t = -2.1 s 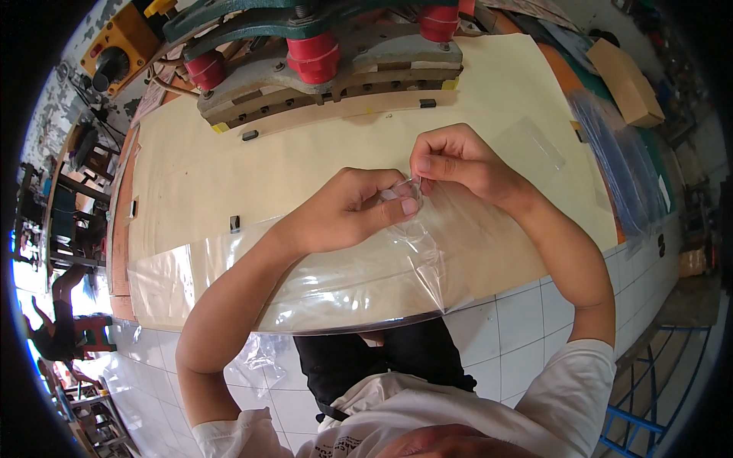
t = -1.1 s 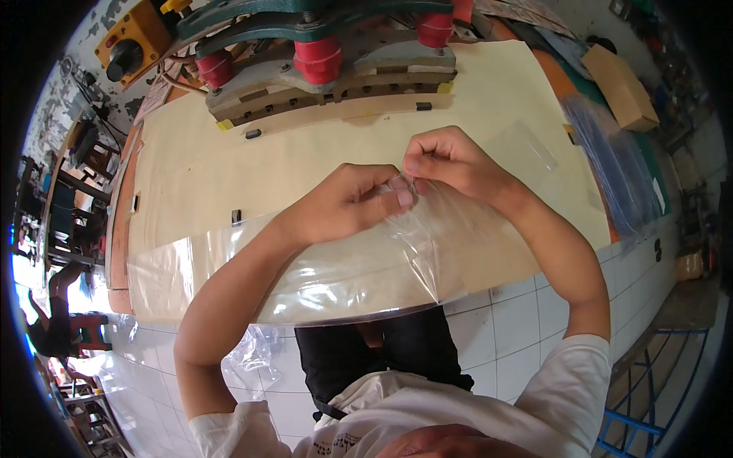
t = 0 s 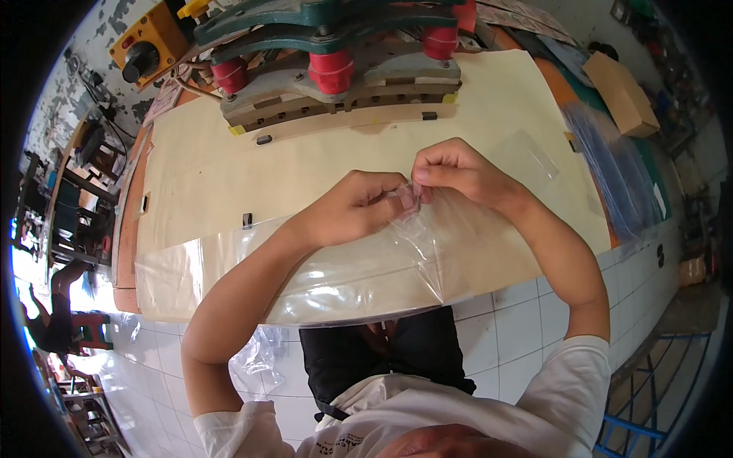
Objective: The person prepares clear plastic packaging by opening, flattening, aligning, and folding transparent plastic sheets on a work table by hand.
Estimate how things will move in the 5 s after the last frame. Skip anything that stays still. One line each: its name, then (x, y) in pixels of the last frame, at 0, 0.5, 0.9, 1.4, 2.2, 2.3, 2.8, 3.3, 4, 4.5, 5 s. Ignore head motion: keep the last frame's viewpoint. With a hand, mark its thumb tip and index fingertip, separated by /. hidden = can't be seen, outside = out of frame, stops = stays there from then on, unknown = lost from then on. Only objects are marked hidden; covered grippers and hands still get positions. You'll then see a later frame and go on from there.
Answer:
long clear plastic sheet: (322, 269) (320, 271) (321, 271) (321, 278) (302, 292) (296, 294) (366, 307) (363, 274) (325, 277) stops
left hand: (402, 203)/(413, 208) (407, 204)/(410, 209) (411, 203)/(408, 209) (418, 200)/(416, 210) (272, 275)/(250, 227) (245, 281)/(226, 240) (270, 291)/(263, 280) (298, 248)/(292, 245) (292, 246)/(304, 242) (302, 235)/(305, 239) (297, 230)/(317, 228)
right hand: (417, 174)/(422, 195) (420, 178)/(419, 192) (421, 178)/(421, 191) (415, 187)/(420, 197) (432, 179)/(430, 185) (444, 187)/(439, 190) (534, 245)/(530, 239) (529, 207)/(525, 206) stops

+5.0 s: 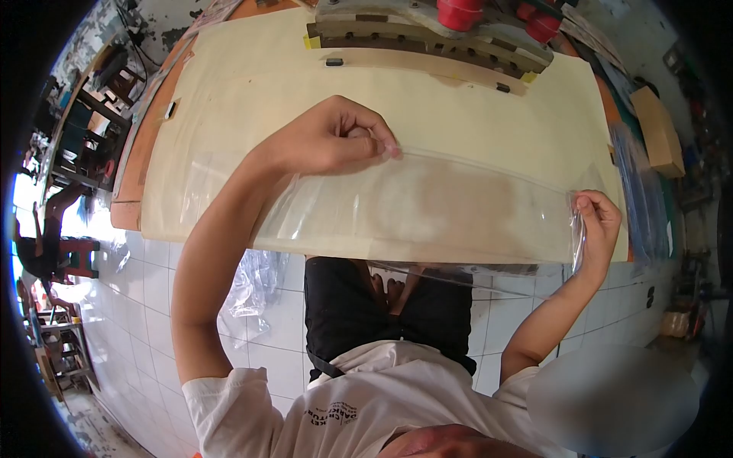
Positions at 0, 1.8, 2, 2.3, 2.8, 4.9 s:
left hand: (373, 150)/(392, 155) (381, 156)/(391, 157) (383, 161)/(387, 160) (387, 160)/(389, 162) (383, 163)/(391, 162) (379, 167)/(384, 167)

